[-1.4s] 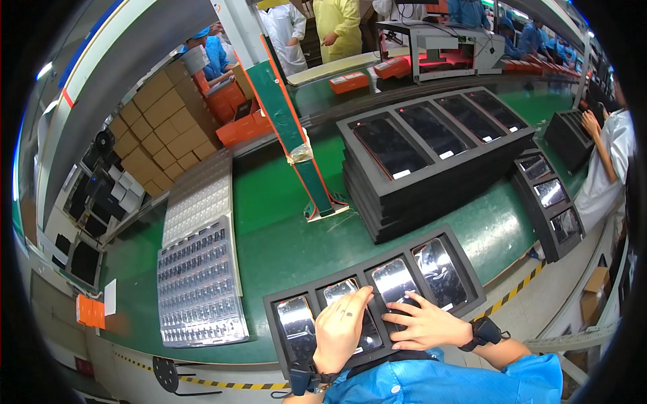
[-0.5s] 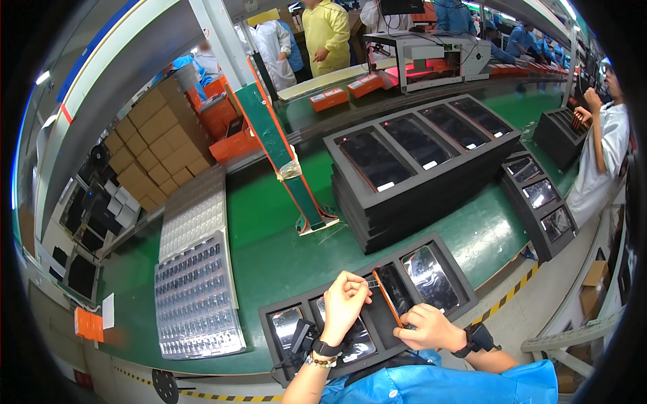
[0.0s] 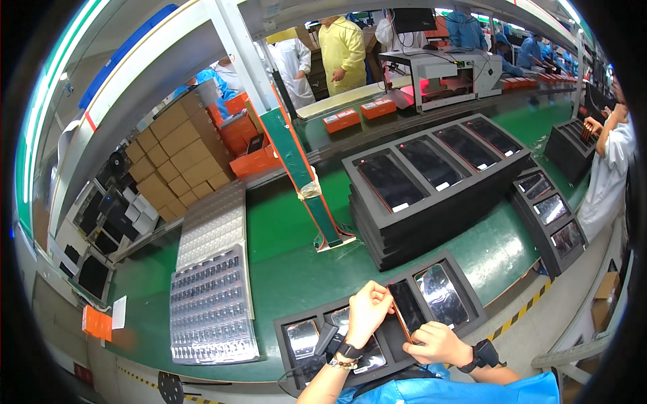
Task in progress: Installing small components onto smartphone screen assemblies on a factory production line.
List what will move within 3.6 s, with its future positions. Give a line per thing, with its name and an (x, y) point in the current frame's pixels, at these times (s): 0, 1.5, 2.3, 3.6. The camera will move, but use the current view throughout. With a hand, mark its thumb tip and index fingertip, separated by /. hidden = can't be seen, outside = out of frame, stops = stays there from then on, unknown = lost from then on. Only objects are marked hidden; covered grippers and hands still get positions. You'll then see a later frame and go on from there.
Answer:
orange-edged smartphone: (405, 308) (409, 324) stops
orange-edged smartphone: (442, 296) (443, 290) (446, 286) (451, 283)
left hand: (390, 293)/(388, 293) (238, 304)/(236, 301) (219, 284)/(213, 286) (424, 260)/(421, 275)
right hand: (411, 349)/(408, 350) (447, 308)/(437, 290) (451, 310)/(450, 293) (456, 302)/(454, 293)

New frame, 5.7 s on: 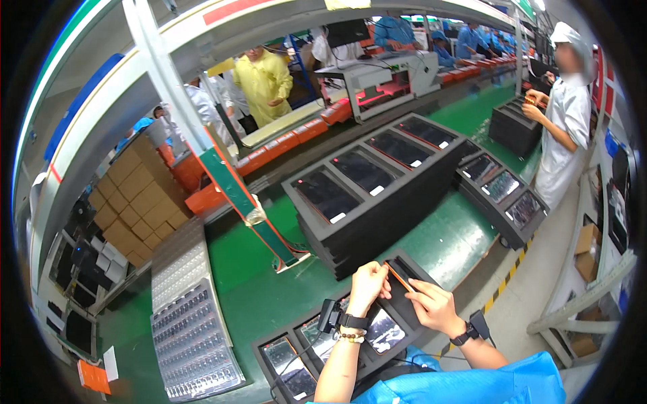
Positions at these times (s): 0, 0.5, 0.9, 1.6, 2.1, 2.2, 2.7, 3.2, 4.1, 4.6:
black foam tray: (349, 331) (349, 331) (349, 331) (349, 331) (364, 340) (381, 342) (496, 276) (542, 184) (497, 177) (498, 176)
orange-edged smartphone: (380, 327) (380, 327) (380, 327) (380, 327) (387, 332) (405, 338) (523, 293) (555, 201) (507, 186) (507, 185)
orange-edged smartphone: (403, 283) (408, 287) (405, 285) (404, 289) (432, 312) (452, 319) (551, 317) (573, 238) (533, 208) (531, 209)
left hand: (387, 264)/(386, 278) (393, 265)/(392, 280) (388, 268)/(391, 273) (374, 379)/(362, 360) (344, 388)/(344, 381) (352, 391)/(353, 384) (458, 327)/(466, 325) (366, 346)/(357, 329) (363, 347)/(357, 335) (369, 342)/(363, 333)
right hand: (417, 300)/(411, 296) (417, 303)/(411, 297) (416, 303)/(411, 299) (415, 309)/(410, 303) (452, 315)/(455, 304) (463, 322)/(457, 313) (549, 343)/(544, 328) (570, 255)/(566, 248) (535, 217)/(530, 222) (411, 195)/(401, 168)

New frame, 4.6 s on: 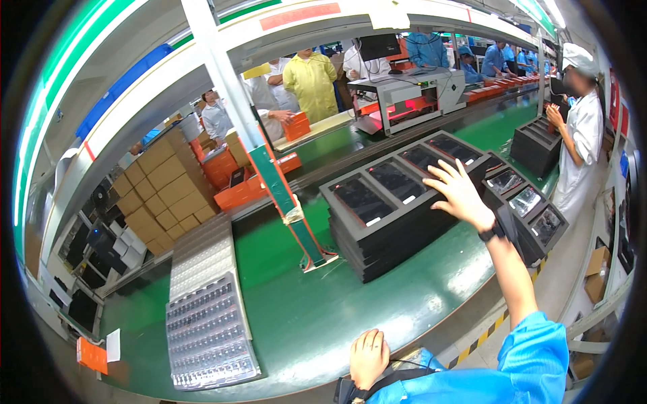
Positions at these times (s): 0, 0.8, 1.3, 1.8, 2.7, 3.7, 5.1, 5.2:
black foam tray: (410, 174) (381, 335) (348, 329) stops
orange-edged smartphone: (361, 200) (311, 365) (291, 359) (290, 347) (295, 351) (297, 350) (293, 354) (293, 354)
orange-edged smartphone: (395, 181) (359, 347) (327, 341) (325, 335) stops
orange-edged smartphone: (426, 162) (407, 324) (369, 317) stops
orange-edged smartphone: (454, 149) (446, 302) (406, 294) (412, 293) stops
small SIM card tray: hidden hidden hidden hidden hidden (255, 327) (283, 332) (282, 333)
left hand: (385, 342)/(381, 334) (283, 381)/(289, 371) (276, 373)/(271, 362) (274, 381)/(264, 372) (209, 314)/(204, 317) (250, 333)/(247, 322) (282, 332)/(282, 327) (282, 332)/(281, 327)
right hand: (436, 205)/(429, 180) (409, 374)/(393, 371) (376, 365)/(369, 355) (298, 387)/(292, 380) (306, 384)/(301, 374) (311, 382)/(304, 371) (308, 388)/(299, 378) (308, 388)/(299, 378)

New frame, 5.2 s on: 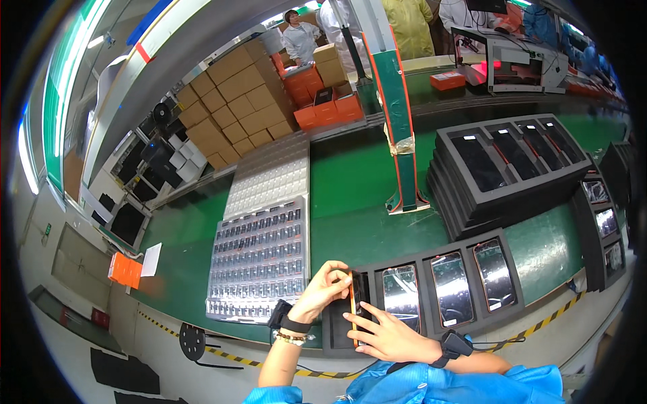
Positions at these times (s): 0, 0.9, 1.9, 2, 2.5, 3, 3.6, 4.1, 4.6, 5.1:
small SIM card tray: hidden hidden (364, 269) (367, 268) (400, 265) hidden hidden hidden hidden hidden
left hand: (352, 279)/(350, 271) (257, 240)/(249, 241) (362, 274)/(359, 263) (366, 274)/(364, 264) (388, 276)/(397, 268) (402, 286)/(401, 280) (404, 265)/(412, 254) (392, 274)/(397, 260) (308, 274)/(307, 264) (247, 246)/(243, 244)
right hand: (358, 350)/(352, 335) (374, 337)/(369, 322) (393, 344)/(398, 333) (397, 341)/(401, 332) (404, 336)/(404, 327) (409, 335)/(408, 328) (408, 335)/(405, 328) (391, 346)/(394, 330) (445, 319)/(434, 301) (448, 329)/(446, 320)

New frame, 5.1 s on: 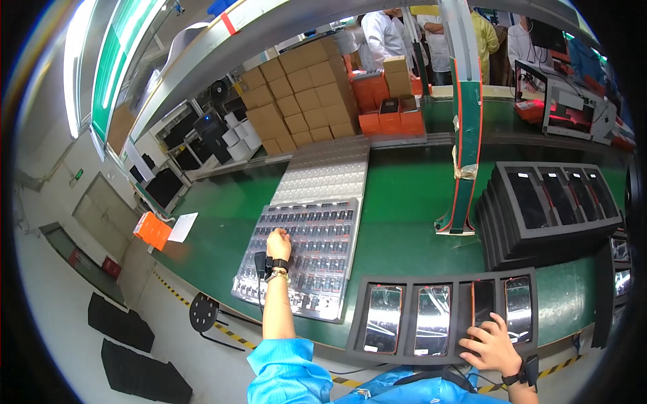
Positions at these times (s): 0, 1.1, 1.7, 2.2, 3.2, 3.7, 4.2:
small SIM card tray: hidden (453, 280) (472, 285) (473, 289) hidden hidden hidden
left hand: (289, 235)/(285, 233) (440, 282)/(452, 274) (460, 290)/(471, 287) (465, 287)/(471, 288) (470, 295)/(481, 279) (479, 284)/(484, 277) (468, 283)/(472, 272)

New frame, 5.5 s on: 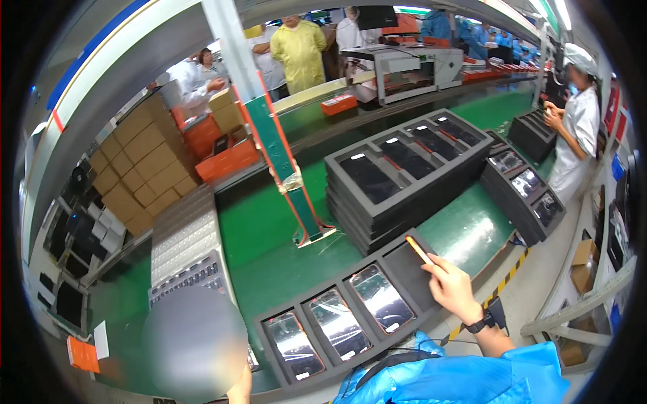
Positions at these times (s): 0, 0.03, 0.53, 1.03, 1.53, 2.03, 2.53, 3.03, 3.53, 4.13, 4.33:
black foam tray: (359, 310) (359, 310) (359, 310) (359, 310) (359, 310) (359, 310) (359, 310) (359, 310) (359, 310) (361, 311) (372, 319)
orange-edged smartphone: (382, 298) (382, 298) (382, 298) (382, 298) (382, 298) (382, 298) (382, 298) (382, 298) (382, 298) (383, 298) (394, 310)
orange-edged smartphone: (423, 254) (422, 254) (434, 259) (434, 261) (427, 265) (420, 261) (421, 262) (419, 260) (419, 264) (421, 273) (437, 288)
small SIM card tray: hidden hidden hidden hidden (334, 262) (404, 245) (407, 247) hidden hidden hidden hidden
left hand: (245, 354)/(239, 343) (242, 354)/(235, 342) (175, 311)/(173, 313) (172, 298)/(168, 302) (333, 267)/(329, 263) (394, 255)/(402, 247) (396, 255)/(406, 245) (400, 247)/(400, 230) (405, 245)/(404, 235) (351, 372)/(351, 355) (356, 368)/(358, 359)
right hand: (433, 278)/(425, 267) (435, 278)/(426, 266) (446, 276)/(441, 266) (447, 277)/(443, 266) (439, 281)/(433, 272) (435, 282)/(430, 273) (433, 283)/(428, 272) (432, 284)/(427, 273) (432, 283)/(427, 274) (440, 277)/(449, 268) (458, 292)/(460, 284)

